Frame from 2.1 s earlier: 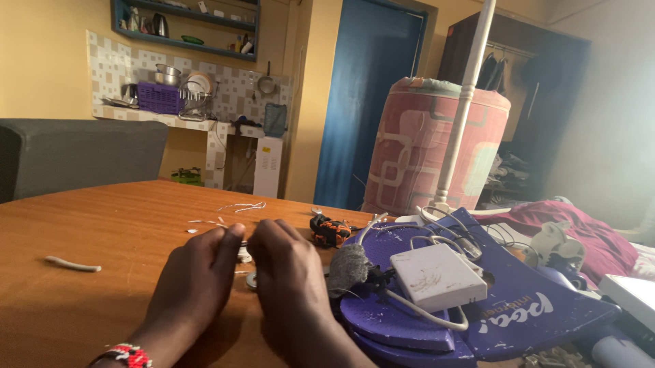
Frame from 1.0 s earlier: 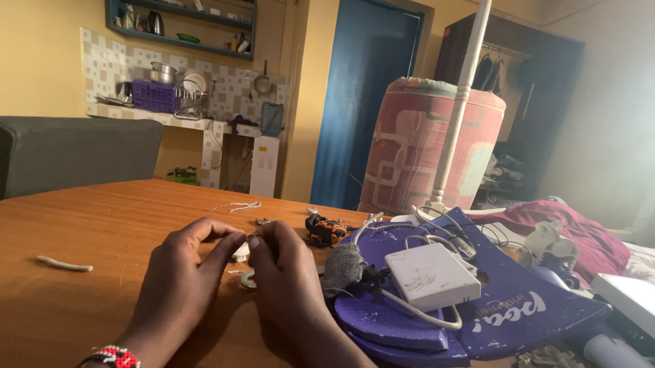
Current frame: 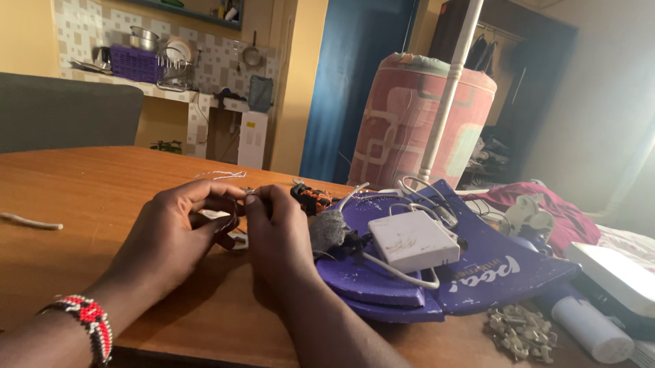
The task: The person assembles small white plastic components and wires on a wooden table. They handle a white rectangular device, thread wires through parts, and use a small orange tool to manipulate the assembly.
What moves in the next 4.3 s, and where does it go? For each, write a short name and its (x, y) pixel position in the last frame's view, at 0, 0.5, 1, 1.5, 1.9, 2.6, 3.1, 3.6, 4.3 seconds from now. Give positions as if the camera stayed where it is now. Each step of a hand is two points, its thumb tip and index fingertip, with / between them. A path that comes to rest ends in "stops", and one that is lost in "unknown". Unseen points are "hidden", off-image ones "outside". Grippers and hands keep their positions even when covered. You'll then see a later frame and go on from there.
short thin wire: (238, 208) (224, 201) (232, 207) (240, 214) (243, 214) (233, 193) (231, 191) (228, 190) (225, 202)
left hand: (233, 215)/(243, 203) (219, 187)/(217, 208) (226, 196)/(217, 204) (229, 212)/(238, 188) (241, 204)/(239, 197) (222, 193)/(217, 228) (225, 195)/(222, 208) (220, 195)/(224, 206) (222, 192)/(225, 224)
right hand: (251, 198)/(253, 200) (234, 208)/(238, 209) (228, 207)/(235, 216) (249, 196)/(244, 206) (251, 198)/(246, 205) (238, 199)/(246, 206) (232, 214)/(231, 223) (238, 190)/(226, 216) (217, 208)/(225, 221)

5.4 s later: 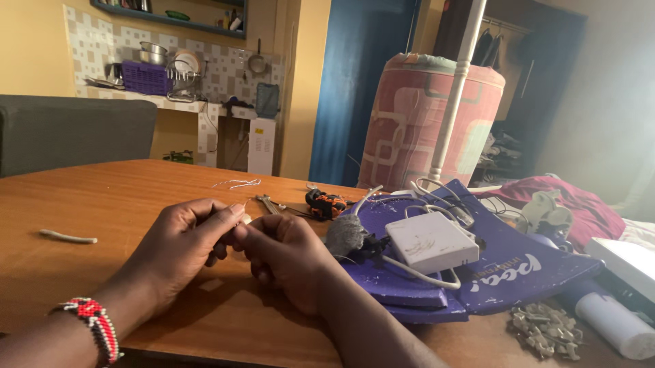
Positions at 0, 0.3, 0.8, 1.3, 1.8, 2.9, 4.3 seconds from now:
left hand: (238, 211)/(242, 235) (232, 215)/(227, 241) (246, 215)/(252, 210) (247, 214)/(244, 246) (234, 215)/(240, 223) (235, 211)/(232, 229) (231, 209)/(231, 237)
right hand: (239, 227)/(243, 245) (228, 240)/(240, 242) (256, 219)/(247, 233) (257, 218)/(253, 226) (267, 209)/(265, 224) (239, 230)/(247, 241) (237, 234)/(248, 240)

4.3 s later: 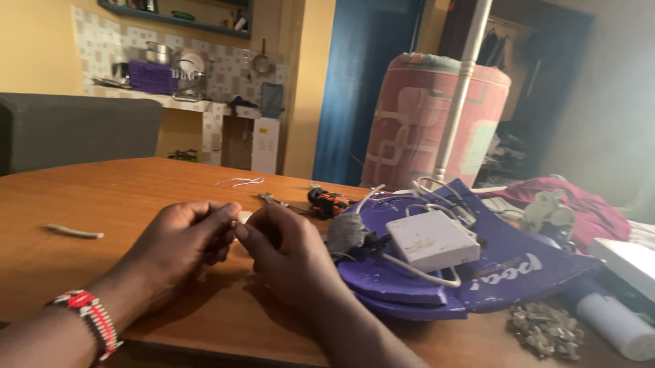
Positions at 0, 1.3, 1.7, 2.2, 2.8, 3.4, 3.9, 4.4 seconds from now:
round white plastic cap: (245, 217) (245, 217) (245, 217) (245, 217) (245, 217) (229, 226) (239, 228) (251, 228)
left hand: (233, 208)/(233, 235) (239, 230)/(237, 225) (272, 221)/(261, 201) (260, 237)/(250, 214) (217, 247)/(192, 200) (238, 233)/(221, 222) (241, 232)/(221, 211) (249, 230)/(236, 225)
right hand: (239, 232)/(250, 238) (563, 270)/(573, 285) (581, 300)/(599, 304) (566, 308)/(576, 294) (209, 220)/(228, 175) (243, 225)/(256, 226) (241, 234)/(251, 216) (260, 226)/(265, 211)

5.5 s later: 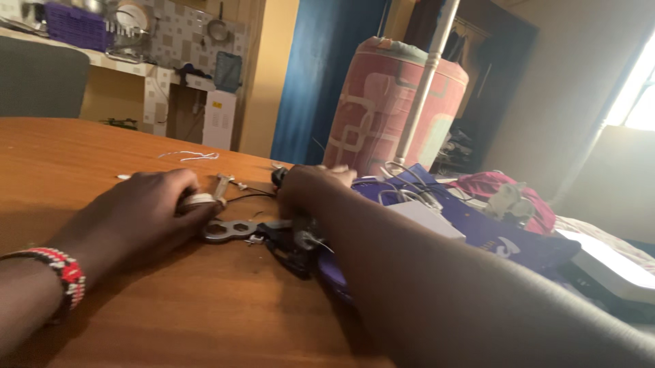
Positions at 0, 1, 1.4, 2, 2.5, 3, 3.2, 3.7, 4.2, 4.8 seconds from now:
round white plastic cap: (199, 202) (158, 146) (167, 172) hidden hidden hidden (205, 180) (200, 188) (197, 186) (209, 189)
orange and black plastic device: (280, 178) (174, 163) (237, 176) (213, 180) (225, 169) (236, 181) (238, 177) (233, 184) (226, 187) (230, 190)
left hand: (219, 211)/(185, 216) (133, 142)/(159, 169) (148, 167)/(171, 172) (184, 166)/(199, 163) (214, 190)/(222, 173) (188, 158)/(213, 172) (183, 151)/(211, 172) (183, 158)/(200, 179) (177, 154)/(202, 177) (213, 181)/(231, 176)
right hand: (290, 209)/(297, 189) (161, 179)/(167, 147) (237, 169)/(253, 149) (203, 192)/(199, 163) (200, 164)/(208, 160) (206, 186)/(199, 184) (210, 172)/(209, 157) (204, 191)/(196, 185) (199, 182)/(206, 178) (213, 172)/(215, 160)

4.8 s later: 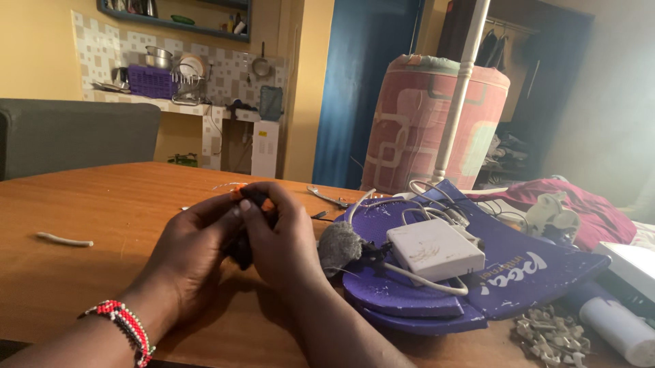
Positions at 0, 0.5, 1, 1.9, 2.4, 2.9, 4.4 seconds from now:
round white plastic cap: (234, 216) (240, 217) (237, 213) hidden hidden hidden (250, 207)
orange and black plastic device: (246, 217) (256, 221) (250, 228) (254, 240) (243, 236) (248, 227) (273, 205)
left hand: (243, 207)/(258, 202) (235, 193)/(256, 209) (229, 191)/(251, 203) (233, 193)/(250, 193) (238, 197)/(249, 201) (242, 199)/(249, 204) (236, 198)/(249, 195)
right hand: (242, 200)/(244, 191) (254, 196)/(261, 189) (254, 189)/(254, 187) (246, 201)/(239, 211) (251, 208)/(255, 204) (235, 231)/(248, 207) (281, 196)/(279, 182)

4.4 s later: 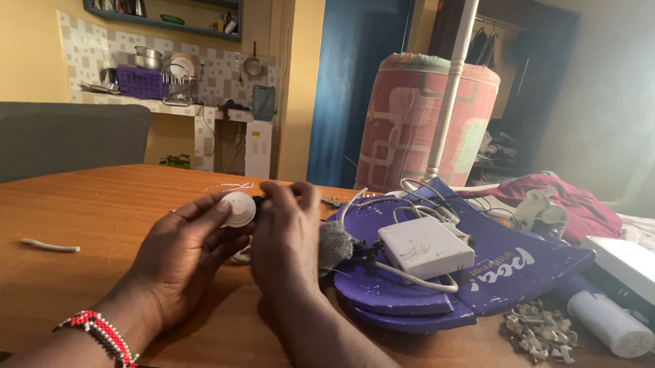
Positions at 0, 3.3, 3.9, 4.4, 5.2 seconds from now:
round white plastic cap: (237, 210) hidden (624, 247) stops
orange and black plastic device: (260, 208) hidden (192, 228) (231, 213) (272, 195)
left hand: (221, 201)/(236, 198) (294, 222)/(300, 222) (193, 225)/(192, 216) (215, 217)/(227, 210) (255, 267)/(243, 257)
right hand: (269, 198)/(267, 183) outside/(644, 146) (183, 274)/(187, 170) (243, 223)/(237, 198) (265, 208)/(271, 187)

